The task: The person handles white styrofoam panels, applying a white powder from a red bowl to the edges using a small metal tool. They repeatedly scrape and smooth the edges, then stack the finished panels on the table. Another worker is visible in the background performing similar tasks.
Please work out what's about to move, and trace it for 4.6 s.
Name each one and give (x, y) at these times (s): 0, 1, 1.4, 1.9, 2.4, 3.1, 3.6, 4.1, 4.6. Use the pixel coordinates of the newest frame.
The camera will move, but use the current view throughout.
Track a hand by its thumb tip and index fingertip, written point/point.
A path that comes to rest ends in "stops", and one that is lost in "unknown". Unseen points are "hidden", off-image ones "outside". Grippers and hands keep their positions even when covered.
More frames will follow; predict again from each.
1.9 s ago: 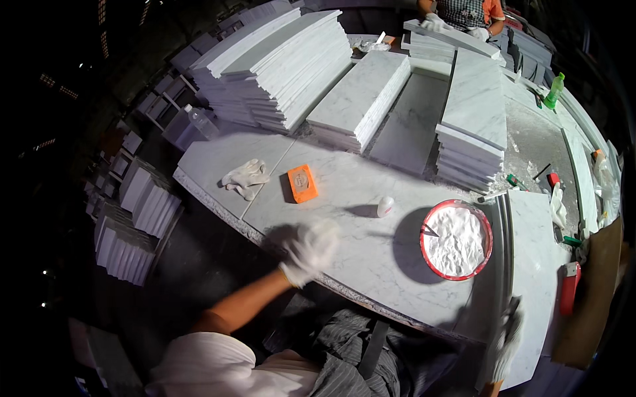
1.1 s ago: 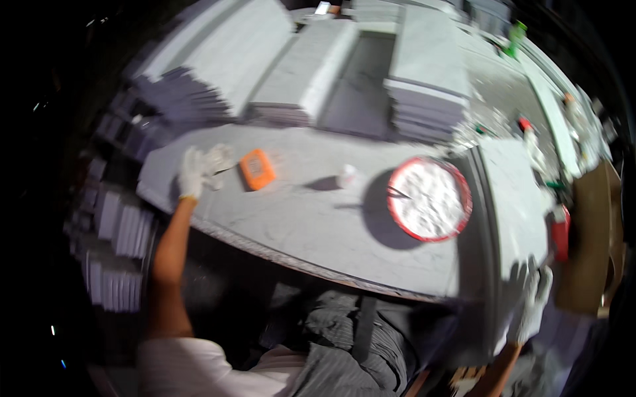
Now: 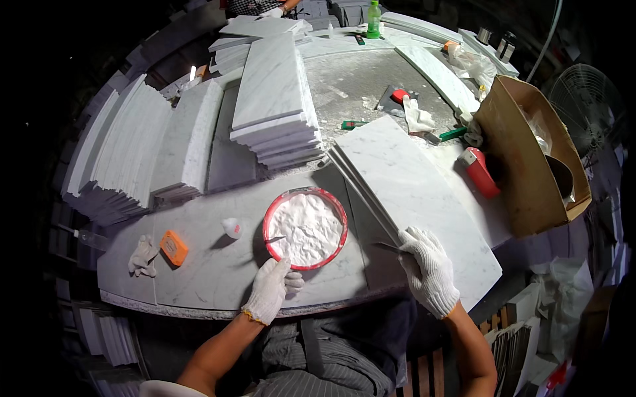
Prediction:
flat metal scraper blade: (388, 246) (508, 271) (493, 277) (489, 278) (486, 278) (491, 264) (492, 260) stops
small gray-white sandpaper scrap: (431, 138) (431, 138) (431, 138) (435, 140) (439, 110) (420, 181) (417, 186) (406, 140) (417, 201)
left hand: (285, 259)/(290, 264) (427, 254)/(431, 231) (396, 119)/(389, 102) (433, 142)/(438, 134) (438, 114)/(442, 110) (411, 180)/(416, 179) (406, 177)/(412, 181) (396, 151)/(406, 145) (405, 206)/(416, 207)
right hand: (408, 255)/(409, 244) (497, 280)/(494, 273) (485, 283)/(487, 271) (486, 279)/(484, 266) (481, 282)/(482, 268) (484, 279)/(485, 269) (484, 277)/(487, 266) stops

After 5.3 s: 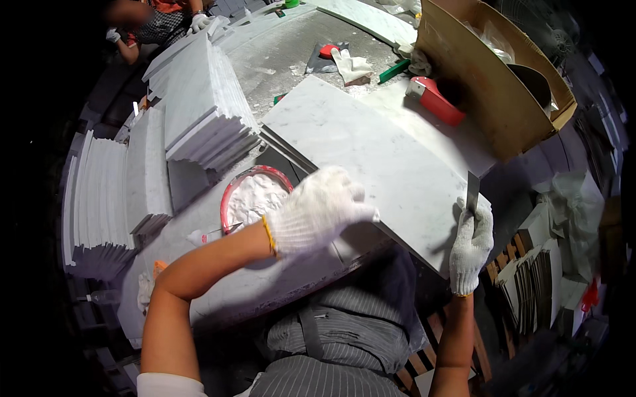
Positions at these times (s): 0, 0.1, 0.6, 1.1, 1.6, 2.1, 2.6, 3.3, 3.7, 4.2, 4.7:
flat metal scraper blade: (472, 191) (475, 192) (478, 193) (479, 192) (500, 198) (501, 270) (505, 240) (505, 192) (493, 213) (476, 239) (470, 247)
small gray-white sandpaper scrap: (375, 215) (380, 243) (190, 201) (210, 227) stops
left hand: (354, 213)/(372, 211) (353, 246)/(375, 242) (185, 221)/(185, 207) (194, 210)/(193, 206) (208, 200)/(210, 191) (338, 129)/(329, 95) (460, 332)/(489, 290) (406, 264)/(400, 261) (387, 228)/(387, 243) (369, 219)/(374, 220) (351, 219)/(362, 217)
right hand: (470, 213)/(469, 201) (469, 215)/(468, 200) (472, 214)/(471, 199) (472, 214)/(472, 199) (484, 217)/(481, 208) (490, 284)/(482, 279) (510, 283)/(505, 274) (497, 213)/(492, 211) (482, 248)/(474, 249) (469, 265)/(462, 265) (461, 270)/(451, 275)

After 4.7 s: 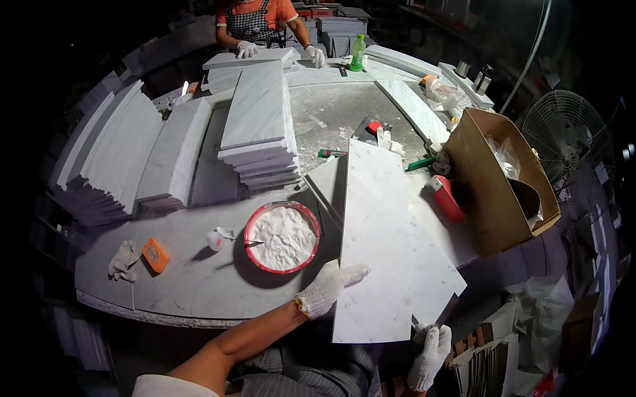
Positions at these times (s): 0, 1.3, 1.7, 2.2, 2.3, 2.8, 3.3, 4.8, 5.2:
white marble-patterned panel: (378, 238) (183, 261) (168, 282) (160, 247) (152, 232) (102, 137) (108, 119) (94, 123) (92, 126)
flat metal scraper blade: (446, 311) (400, 249) (377, 215) (390, 189) (399, 184) (416, 193) (414, 201) (408, 195) (415, 196)
left hand: (364, 269)/(369, 270) (177, 321)/(180, 315) (164, 326)/(170, 321) (151, 290)/(154, 286) (137, 271)/(143, 265) (84, 141)/(96, 137) (92, 120)/(103, 119) (114, 148)/(107, 133) (92, 159)/(93, 151)
right hand: (436, 327)/(426, 330) (394, 271)/(383, 269) (377, 239)/(369, 242) (388, 211)/(383, 215) (398, 204)/(395, 205) (415, 209)/(413, 210) (414, 217)/(412, 218) (398, 210)/(402, 209) (414, 213)/(414, 212)

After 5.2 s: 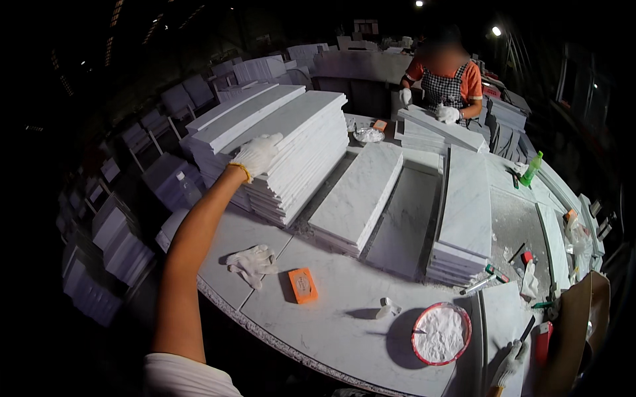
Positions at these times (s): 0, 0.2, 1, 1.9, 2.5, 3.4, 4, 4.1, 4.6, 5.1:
flat metal scraper blade: (527, 330) (527, 328) outside hidden hidden outside outside outside outside hidden
left hand: (275, 150)/(278, 141) (276, 147)/(279, 135) outside outside outside outside (496, 376)/(507, 360) (494, 361)/(509, 341) (511, 342)/(526, 315) outside
right hand: (519, 343)/(518, 341) (520, 343)/(519, 339) outside outside outside outside outside stops

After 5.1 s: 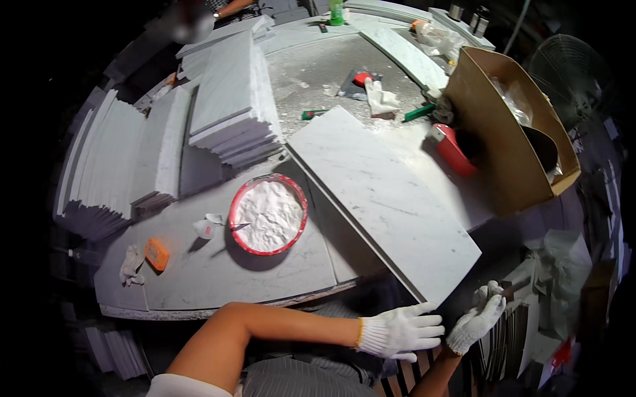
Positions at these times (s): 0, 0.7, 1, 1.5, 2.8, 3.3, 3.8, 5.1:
white marble-patterned panel with dark streaks: (386, 198) (386, 198) (384, 204) (381, 200) (322, 194) (209, 191) (208, 204) (323, 250)
flat metal scraper blade: (515, 289) (491, 235) (488, 237) (449, 273) (388, 198) (169, 156) (186, 199) (351, 268)
left hand: (413, 358)/(437, 334) (401, 289)/(399, 292) (407, 281)/(403, 288) (373, 261)/(376, 259) (208, 310)/(265, 278) (193, 329)/(195, 302) (217, 342)/(211, 328) (253, 346)/(258, 313)
right hand: (500, 296)/(499, 286) (488, 254)/(483, 249) (485, 256)/(479, 255) (450, 291)/(443, 293) (377, 211)/(365, 206) (193, 192)/(190, 189) (202, 230)/(202, 225) (338, 288)/(333, 281)

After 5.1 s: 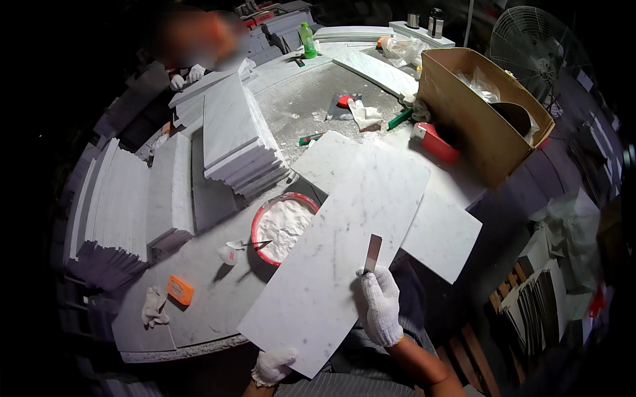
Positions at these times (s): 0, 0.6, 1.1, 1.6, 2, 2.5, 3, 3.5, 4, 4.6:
white marble-patterned panel with dark streaks: (343, 253) (353, 260) (358, 268) (354, 264) (354, 264) (355, 260) (362, 249) (362, 256) (357, 261) (387, 263)
flat metal scraper blade: (373, 253) (371, 274) (453, 235) (364, 133) (392, 148) (468, 173) (385, 210) (285, 246) stops
left hand: (293, 354)/(292, 323) (290, 356)/(289, 326) (293, 354)/(302, 327) (291, 355)/(299, 328) (294, 349)/(302, 326) (285, 340)/(292, 322) (284, 332)/(294, 320) (287, 329)/(297, 318) (300, 343)/(306, 326) (304, 341)/(313, 325)
right hand: (365, 276)/(359, 271) (365, 290)/(358, 288) (450, 247)/(445, 240) (382, 139)/(383, 135) (412, 153)/(412, 149) (474, 190)/(474, 180) (293, 234)/(283, 220) (323, 232)/(315, 216) (430, 184)/(438, 168) (465, 211)/(470, 202)

